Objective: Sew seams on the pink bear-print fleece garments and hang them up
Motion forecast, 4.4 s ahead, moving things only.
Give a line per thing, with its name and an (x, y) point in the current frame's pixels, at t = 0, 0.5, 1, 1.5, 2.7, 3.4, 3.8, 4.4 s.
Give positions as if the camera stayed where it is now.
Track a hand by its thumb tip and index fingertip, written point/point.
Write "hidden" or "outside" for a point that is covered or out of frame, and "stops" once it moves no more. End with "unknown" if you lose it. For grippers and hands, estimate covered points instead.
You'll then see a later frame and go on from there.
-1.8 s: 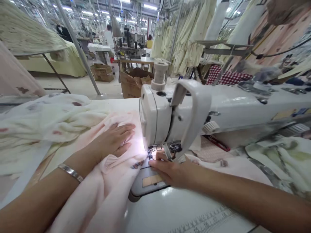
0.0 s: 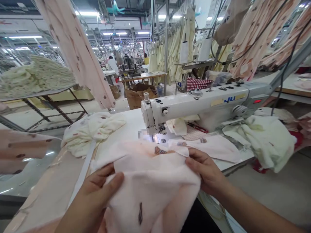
pink bear-print fleece garment: (151, 188) (147, 193) (153, 188) (140, 184) (143, 169) (146, 165) (137, 159) (133, 152)
left hand: (125, 169)/(126, 160) (126, 168)/(120, 155) (127, 155)/(130, 160) (147, 149)/(149, 152) (158, 158)/(157, 147) (155, 146)/(155, 147) (161, 168)/(167, 159) (155, 158)/(158, 153)

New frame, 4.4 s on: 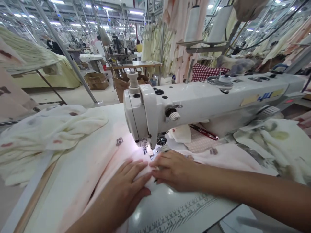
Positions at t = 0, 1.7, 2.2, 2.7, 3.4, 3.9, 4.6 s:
pink bear-print fleece garment: (109, 178) outside outside outside (117, 232) (99, 217) (105, 189)
right hand: (155, 178)/(152, 174) outside/(181, 223) outside/(156, 188) (163, 218)/(158, 214) (170, 230)/outside (167, 217)/(159, 224) (158, 187)/(154, 190)

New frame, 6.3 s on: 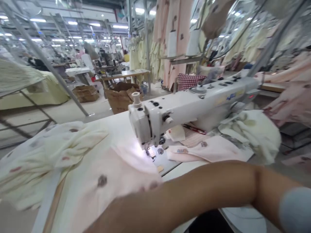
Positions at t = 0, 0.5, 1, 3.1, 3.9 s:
pink bear-print fleece garment: hidden hidden (103, 205) (129, 203) (136, 203)

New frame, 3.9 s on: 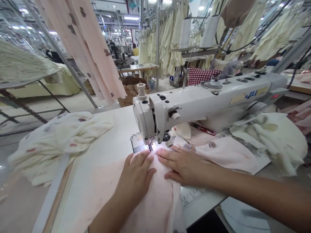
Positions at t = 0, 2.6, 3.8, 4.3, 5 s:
pink bear-print fleece garment: (136, 194) hidden outside (95, 227) (89, 211)
small pink fleece piece: (224, 152) (224, 152) (224, 152) (224, 152) (197, 178)
right hand: (165, 176)/(156, 158) (195, 174)/(184, 156) outside/(195, 226) outside/(179, 215) (260, 137)/(258, 144)

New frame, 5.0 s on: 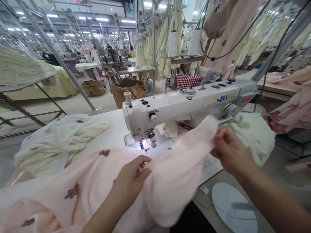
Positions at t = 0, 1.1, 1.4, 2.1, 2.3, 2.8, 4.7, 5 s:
pink bear-print fleece garment: (87, 191) (92, 202) (93, 187) (97, 180) (98, 177) (108, 172) (95, 194) (80, 213)
small pink fleece piece: (180, 168) (157, 195) (156, 189) (161, 194) (161, 193) (162, 198) hidden hidden
left hand: (150, 167)/(152, 163) (135, 163)/(138, 168) (135, 152)/(138, 157) (143, 161)/(145, 155) (144, 162)/(145, 152) (148, 166)/(148, 158) (126, 142)/(123, 146) (106, 216)/(112, 217)
right hand: (216, 132)/(220, 138) (190, 221)/(178, 228) (186, 201)/(176, 201) (182, 187)/(172, 186) (179, 184)/(169, 183) (176, 183)/(172, 182) (159, 170)/(157, 159) (168, 174)/(169, 178)

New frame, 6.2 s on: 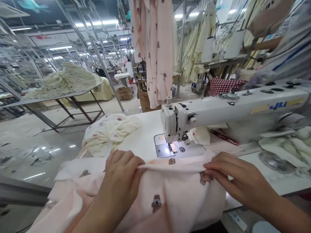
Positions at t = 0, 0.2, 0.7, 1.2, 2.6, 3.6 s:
pink bear-print fleece garment: (143, 197) (143, 182) (114, 194) (131, 171) (136, 162) (124, 182)
left hand: (142, 167)/(144, 170) (138, 132)/(137, 138) (146, 148)/(149, 149) (168, 157)/(169, 157) (170, 163)/(173, 156) unknown
right hand: (210, 168)/(204, 168) (213, 154)/(207, 160) outside (201, 201)/(197, 206) (182, 172)/(181, 171) (201, 221)/(198, 222)

